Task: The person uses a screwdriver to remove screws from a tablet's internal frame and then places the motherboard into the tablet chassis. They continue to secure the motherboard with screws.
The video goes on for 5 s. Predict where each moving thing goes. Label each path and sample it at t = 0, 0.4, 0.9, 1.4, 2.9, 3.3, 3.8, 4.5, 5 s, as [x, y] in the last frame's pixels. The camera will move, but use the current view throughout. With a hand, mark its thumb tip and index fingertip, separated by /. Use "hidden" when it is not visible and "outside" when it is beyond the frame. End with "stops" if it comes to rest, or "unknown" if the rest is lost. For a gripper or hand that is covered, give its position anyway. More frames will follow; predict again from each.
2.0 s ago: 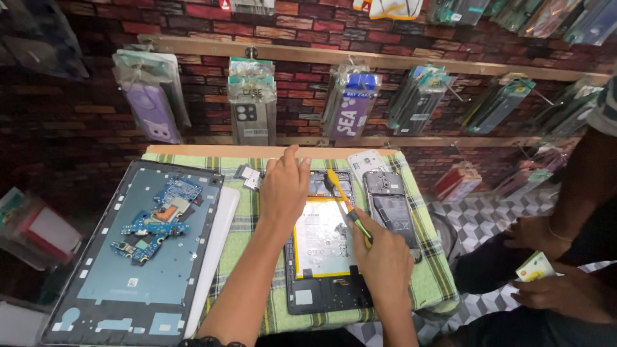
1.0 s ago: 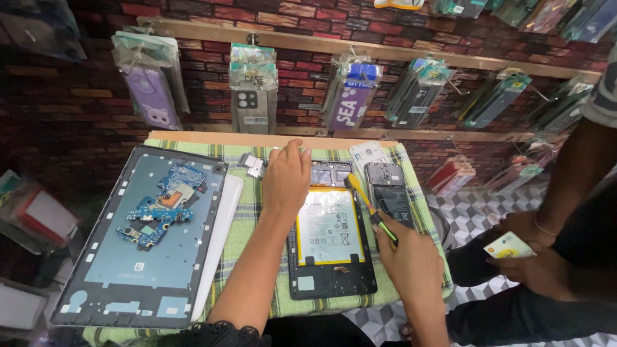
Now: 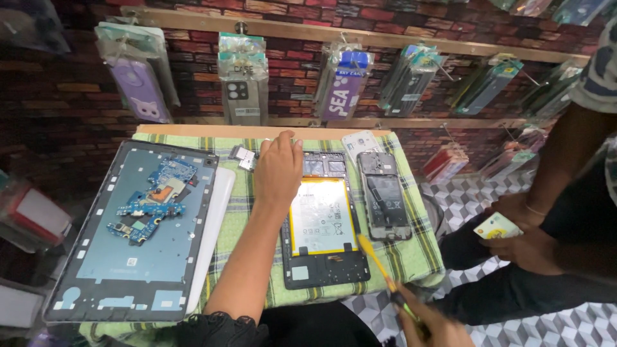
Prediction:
yellow toothbrush: [389, 280] [350, 303] [384, 293] [336, 291] [354, 310] [380, 293] [377, 297] [369, 199] [365, 208]
green and black screwdriver: [409, 310] [367, 335] [403, 323] [358, 319] [373, 342] [403, 327] [398, 326] [381, 214] [372, 205]
right hand: [399, 306]/[399, 285] [355, 323]/[355, 303] [356, 318]/[355, 299] [344, 312]/[344, 293] [359, 312]/[359, 294] [377, 314]/[377, 296] [400, 311]/[398, 291] [375, 218]/[376, 200] [363, 205]/[371, 185]

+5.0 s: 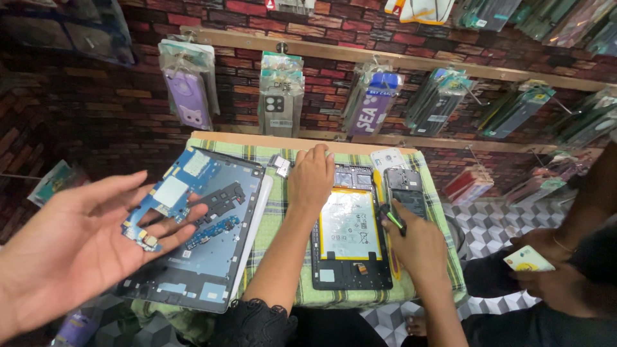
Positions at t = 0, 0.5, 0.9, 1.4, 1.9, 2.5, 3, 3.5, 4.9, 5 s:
green and black screwdriver: [393, 221] [408, 152] [384, 172] [399, 160] [427, 167] [443, 170] [438, 169] [438, 168] [404, 159] [397, 157]
blue motherboard: [170, 195] [170, 195] [170, 195] [170, 195] [170, 195] [170, 195] [220, 197] [203, 193] [373, 165] [386, 165]
left hand: [332, 155]/[325, 151] [335, 155]/[325, 149] [340, 178]/[330, 162] [328, 172]/[314, 166] [330, 171]/[328, 166] [334, 163]/[331, 162] [229, 211]/[206, 187] [209, 201]/[195, 190] [350, 147]/[360, 134] [365, 141]/[374, 130]
right hand: [385, 220]/[393, 202] [397, 162]/[404, 135] [378, 177]/[381, 161] [391, 175]/[421, 138] [438, 165]/[442, 158] [455, 168]/[450, 162] [454, 165]/[446, 160] [452, 164]/[445, 160] [414, 155]/[407, 137] [408, 156]/[384, 144]

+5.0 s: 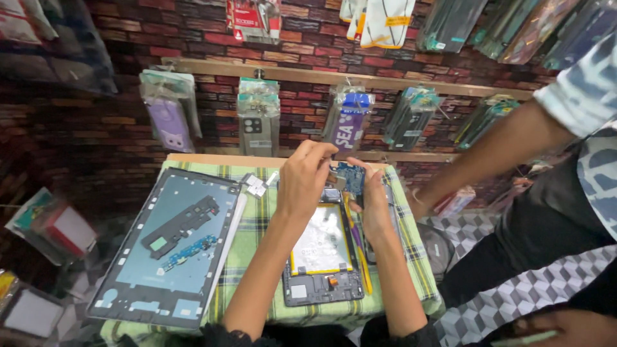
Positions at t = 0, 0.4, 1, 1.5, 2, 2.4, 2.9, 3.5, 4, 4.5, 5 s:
green and black screwdriver: [365, 172] [341, 167] [347, 165] [346, 165] [351, 164] [348, 173] [345, 184] [358, 169] [358, 176] [357, 182] [330, 188]
blue motherboard: [342, 178] [331, 181] [326, 183] [325, 185] [326, 183] [329, 167] [304, 182] [301, 170] [325, 157] [307, 145] [308, 175]
left hand: [328, 158]/[335, 147] [335, 170]/[332, 162] [325, 176]/[321, 174] [324, 175]/[319, 175] [323, 175]/[320, 176] [318, 161]/[321, 159] [315, 160]/[316, 159] [300, 172]/[301, 149] [322, 160]/[321, 152] [308, 157]/[305, 146] [302, 173]/[309, 167]
right hand: [374, 170]/[352, 160] [340, 181]/[335, 175] [345, 179]/[340, 174] [344, 178]/[338, 173] [347, 176]/[343, 170] [335, 188]/[342, 174] [334, 194]/[327, 179] [335, 188]/[338, 165] [334, 183]/[338, 180] [341, 178]/[339, 168] [326, 202]/[317, 191]

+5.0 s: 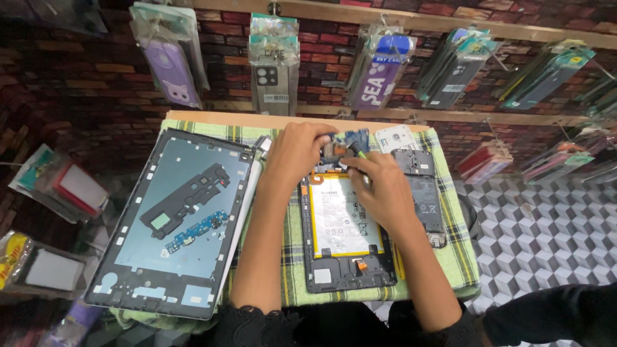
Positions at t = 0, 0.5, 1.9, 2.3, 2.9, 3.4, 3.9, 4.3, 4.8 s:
green and black screwdriver: [361, 157] [385, 139] [376, 146] [380, 144] [363, 152] [359, 154] [377, 143] [370, 147] [364, 152]
blue motherboard: [342, 147] [341, 153] [337, 159] [340, 159] [339, 157] [342, 155] stops
left hand: [328, 137]/[335, 130] [320, 143]/[333, 136] [322, 147]/[315, 143] [322, 149]/[314, 144] [325, 151]/[319, 143] [334, 153]/[332, 144] [337, 139]/[328, 136] [339, 146]/[333, 141] [335, 145]/[334, 138]
right hand: [354, 174]/[345, 160] [369, 162]/[368, 145] [345, 177]/[358, 148] [357, 164]/[362, 148] [351, 171]/[347, 161] [352, 172]/[345, 164] [360, 166]/[359, 154] [360, 169]/[356, 159] [355, 173]/[348, 161]

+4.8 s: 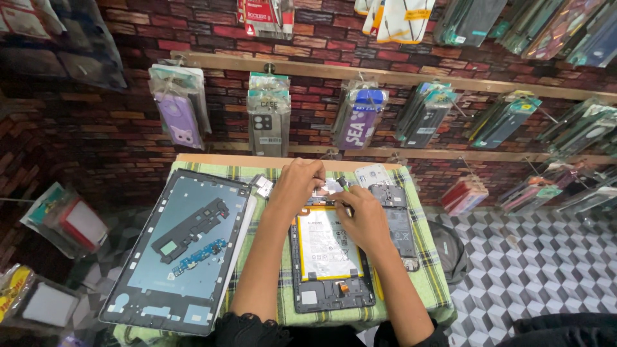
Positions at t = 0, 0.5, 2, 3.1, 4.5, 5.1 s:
green and black screwdriver: [345, 188] [344, 189] [341, 190] [341, 191] [328, 202] [337, 197]
left hand: [320, 182]/[319, 177] [321, 180]/[322, 175] [322, 179]/[322, 175] [323, 185]/[322, 179] [312, 198]/[316, 180] [315, 199]/[316, 184]
right hand: [338, 206]/[332, 197] [338, 207]/[331, 197] [333, 209]/[329, 203] [335, 208]/[329, 201] [330, 218]/[322, 203] [337, 213]/[327, 201]

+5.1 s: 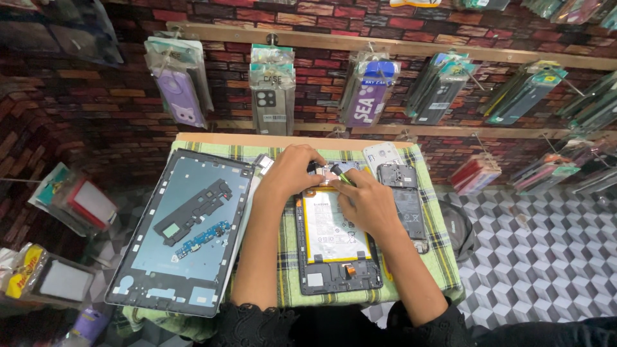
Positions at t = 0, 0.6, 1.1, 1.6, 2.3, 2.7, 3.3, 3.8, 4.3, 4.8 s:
green and black screwdriver: [343, 177] [354, 171] [355, 172] [390, 158] [385, 157] [381, 158] stops
left hand: [321, 180]/[322, 163] [319, 182]/[322, 163] [318, 184]/[321, 164] [311, 168]/[311, 154] [304, 180]/[304, 174] [302, 179]/[303, 173] [300, 176]/[303, 173] [300, 181]/[304, 174] stops
right hand: [344, 193]/[333, 181] [349, 185]/[338, 171] [348, 184]/[338, 172] [377, 175]/[379, 139] [376, 172]/[371, 144] [372, 174]/[367, 144] stops

